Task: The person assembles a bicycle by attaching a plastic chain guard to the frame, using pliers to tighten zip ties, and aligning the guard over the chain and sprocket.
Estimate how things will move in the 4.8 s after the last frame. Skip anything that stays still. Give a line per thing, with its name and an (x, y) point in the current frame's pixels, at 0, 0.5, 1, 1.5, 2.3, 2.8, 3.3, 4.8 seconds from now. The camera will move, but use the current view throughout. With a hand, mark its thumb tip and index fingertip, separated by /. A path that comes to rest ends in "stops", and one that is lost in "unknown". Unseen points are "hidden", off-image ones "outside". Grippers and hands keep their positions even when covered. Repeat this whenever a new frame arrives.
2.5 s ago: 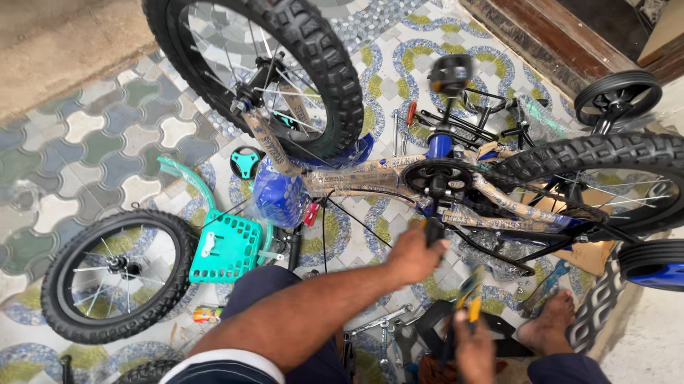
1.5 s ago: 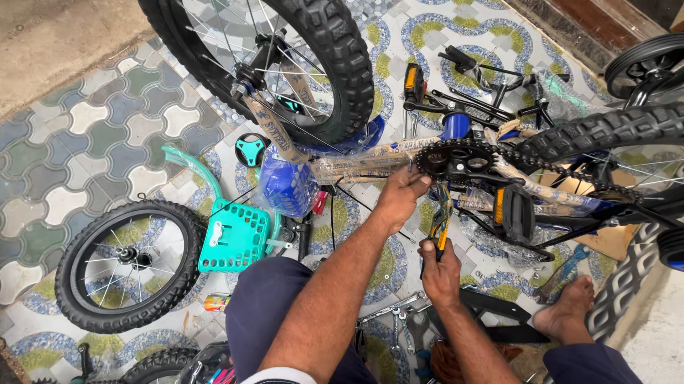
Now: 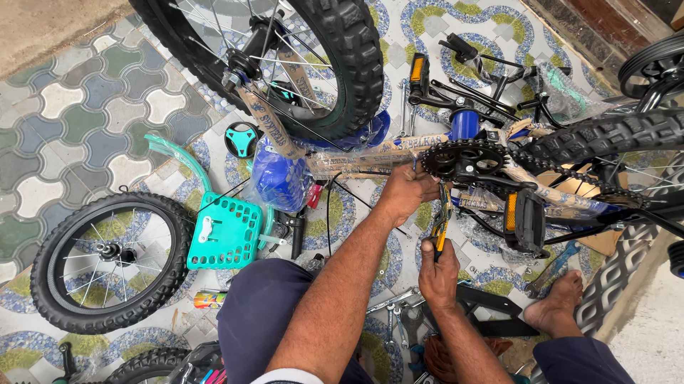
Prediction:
yellow and black pliers: (440, 226) (440, 224) (441, 224) (441, 229) (438, 260) (451, 248) (438, 236) (446, 282)
left hand: (436, 176)/(442, 171) (438, 176)/(444, 171) (436, 178)/(442, 173) (437, 182)/(441, 175) (435, 182)/(440, 178) (431, 191)/(439, 183) (434, 189)/(440, 179) (438, 192)/(442, 177)
right hand: (424, 242)/(428, 246) (424, 241)/(425, 242) (424, 241)/(424, 240) (425, 244)/(440, 236) (430, 268)/(427, 269) (437, 265)/(437, 275) (422, 251)/(421, 261) (430, 289)/(437, 298)

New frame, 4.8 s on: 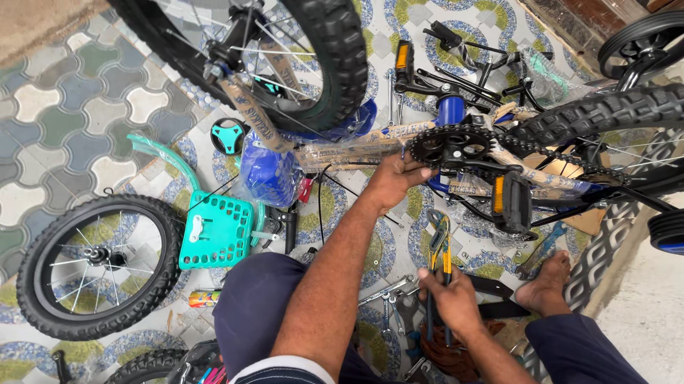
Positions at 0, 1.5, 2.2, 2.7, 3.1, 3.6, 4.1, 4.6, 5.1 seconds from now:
yellow and black pliers: (439, 263) (429, 255) (463, 217) (473, 197) (472, 195) (472, 195) (471, 195) (456, 198) (421, 213)
left hand: (429, 175)/(431, 160) (431, 179)/(431, 157) (457, 187)/(462, 196) (473, 180)/(482, 180) (466, 171)/(480, 177) (466, 169)/(478, 176) (466, 170)/(477, 178) (458, 178)/(455, 176) (422, 159)/(410, 147)
right hand: (424, 270)/(430, 279) (422, 265)/(418, 263) (461, 253)/(480, 228) (464, 241)/(477, 193) (462, 231)/(482, 197) (461, 228)/(476, 207) (467, 229)/(472, 207) (443, 232)/(456, 197) (405, 228)/(418, 197)

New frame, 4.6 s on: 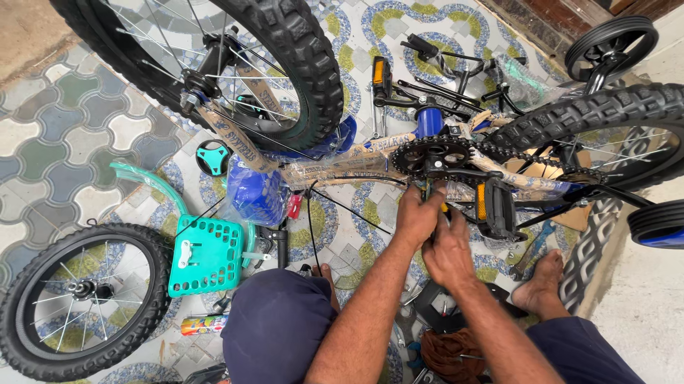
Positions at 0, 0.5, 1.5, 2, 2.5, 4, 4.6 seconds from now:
yellow and black pliers: (440, 211) (408, 228) (402, 223) (403, 222) (405, 223) (407, 227) (404, 265)
left hand: (441, 191)/(437, 190) (403, 176)/(391, 164) (403, 169)/(391, 164) (403, 170)/(390, 164) (405, 170)/(391, 163) (401, 171)/(390, 163) (417, 189)/(411, 183)
right hand: (430, 245)/(441, 210) (393, 244)/(403, 212) (386, 240)/(386, 219) (385, 233)/(390, 209) (386, 233)/(387, 220) (388, 238)/(393, 213) (394, 286)/(395, 261)

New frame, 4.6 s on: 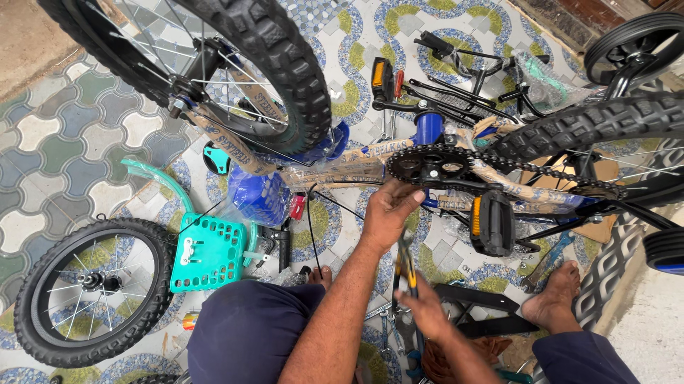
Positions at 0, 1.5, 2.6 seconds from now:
yellow and black pliers: (406, 271) (386, 347) hidden
left hand: (418, 195)/(413, 187) (418, 197)/(417, 177) (400, 180)/(415, 180)
right hand: (395, 293)/(398, 265) (385, 328)/(389, 299) (443, 186)/(448, 147)

